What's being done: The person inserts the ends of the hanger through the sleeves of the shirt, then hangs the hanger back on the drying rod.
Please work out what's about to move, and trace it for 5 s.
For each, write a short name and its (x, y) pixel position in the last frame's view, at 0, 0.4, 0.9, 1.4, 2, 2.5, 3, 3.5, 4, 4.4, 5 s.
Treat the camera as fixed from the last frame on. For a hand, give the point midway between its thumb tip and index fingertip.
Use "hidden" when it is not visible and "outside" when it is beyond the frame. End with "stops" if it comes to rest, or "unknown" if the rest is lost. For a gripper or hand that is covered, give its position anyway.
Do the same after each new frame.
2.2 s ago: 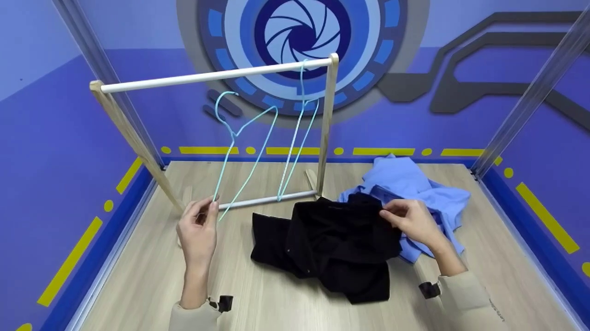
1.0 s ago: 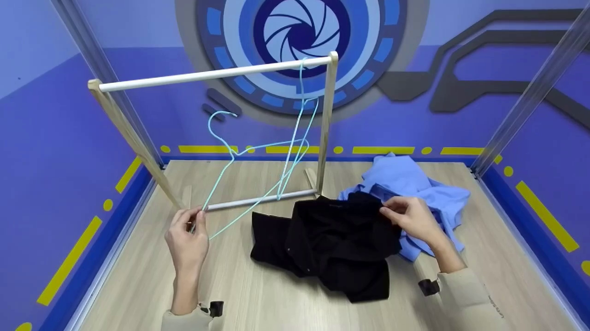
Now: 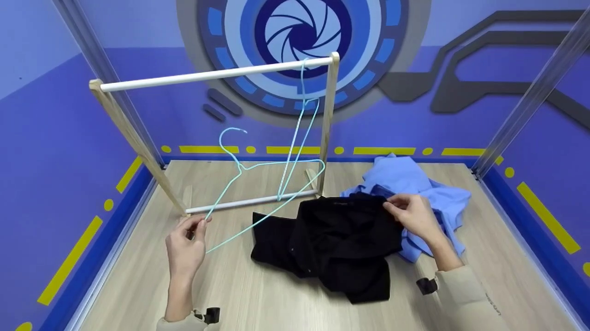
light blue wire hanger: (243, 170) (246, 175) (254, 184) (263, 191) (275, 196) (281, 197) (293, 196) (306, 197) (315, 196) (322, 194) (330, 193)
left hand: (211, 223) (213, 226) (219, 232) (223, 236) (235, 239) (245, 239) (253, 237) (267, 235) (276, 233) (283, 231) (289, 227)
right hand: (387, 206) (386, 205) (386, 204) (386, 202) (384, 201) (379, 202) (375, 205) (371, 207) (367, 208) (364, 209) (360, 208)

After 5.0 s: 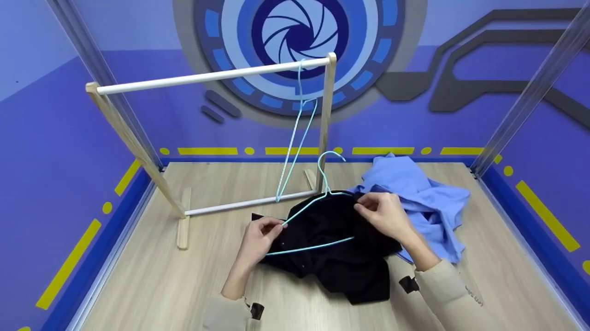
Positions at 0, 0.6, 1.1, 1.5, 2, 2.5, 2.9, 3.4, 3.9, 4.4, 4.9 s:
light blue wire hanger: (329, 193) (334, 191) (341, 189) (346, 190) (348, 192) (353, 196) (354, 198) (356, 199) (359, 196) (361, 195) (364, 192)
left hand: (288, 228) (293, 227) (299, 225) (301, 225) (303, 226) (304, 228) (305, 228) (306, 227) (296, 222) (288, 222) (296, 234)
right hand: (359, 208) (354, 207) (350, 203) (354, 197) (352, 197) (356, 200) (356, 200) (360, 200) (365, 199) (368, 197) (371, 194)

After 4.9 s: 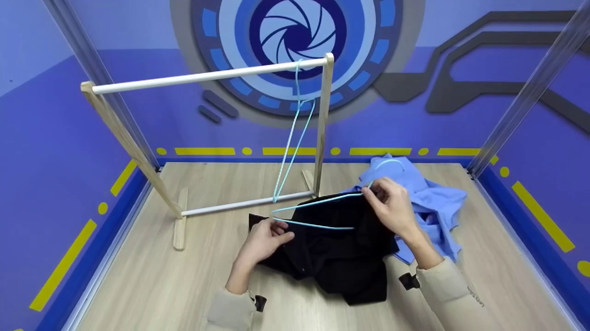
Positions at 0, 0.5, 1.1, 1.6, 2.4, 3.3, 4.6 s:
left hand: (293, 234) (294, 236) (288, 228) (284, 223) (277, 216) (271, 211) (284, 212)

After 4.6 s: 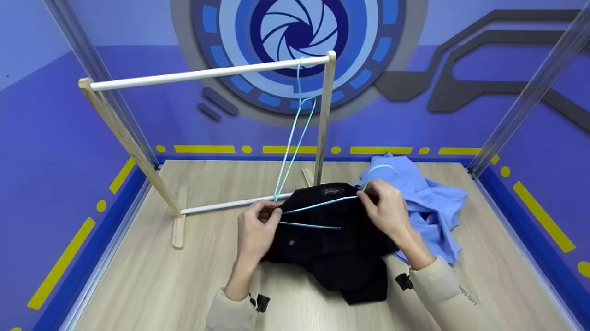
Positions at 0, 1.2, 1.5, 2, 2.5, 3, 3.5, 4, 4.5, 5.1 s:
light blue wire hanger: (358, 195) (353, 195) (351, 196) (349, 198) (347, 199) (345, 202) (345, 203) (343, 204) (342, 202) (335, 200)
left hand: (284, 211) (311, 222) (313, 224) (318, 231) (312, 225) (306, 217) (307, 219) (312, 220) (312, 220) (304, 218)
right hand: (365, 197) (360, 198) (359, 198) (356, 201) (353, 202) (351, 204) (350, 204) (347, 205) (348, 203) (363, 203)

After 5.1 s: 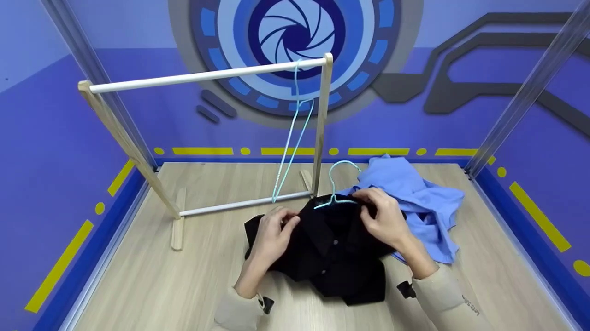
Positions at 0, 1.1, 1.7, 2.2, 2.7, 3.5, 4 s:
light blue wire hanger: (334, 201) (332, 203) (333, 202) (326, 201) (315, 199) (299, 195) (282, 192)
black button shirt: (330, 246) (331, 248) (331, 247) (329, 246) (327, 243) (324, 242) (319, 238)
left hand: (302, 219) (300, 227) (299, 231) (296, 232) (289, 232) (275, 230) (263, 228)

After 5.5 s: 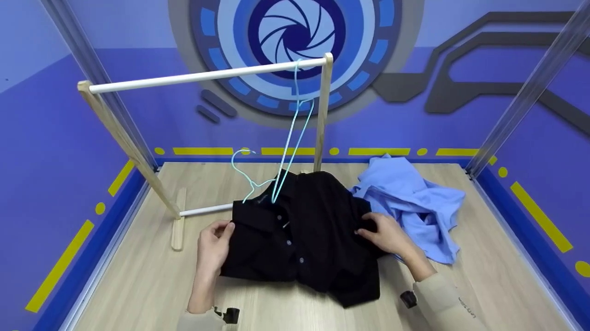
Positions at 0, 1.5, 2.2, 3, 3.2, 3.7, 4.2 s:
light blue wire hanger: (254, 187) (221, 180) (214, 172) (211, 157) (212, 154) (204, 148) (205, 142)
black button shirt: (302, 234) (281, 224) (272, 215) (266, 203) (265, 201) (260, 195) (259, 191)
left hand: (238, 227) (211, 227) (208, 223) (207, 211) (206, 208) (202, 204) (204, 199)
right hand: (364, 226) (365, 221) (358, 232) (344, 238) (344, 238) (353, 240) (360, 239)

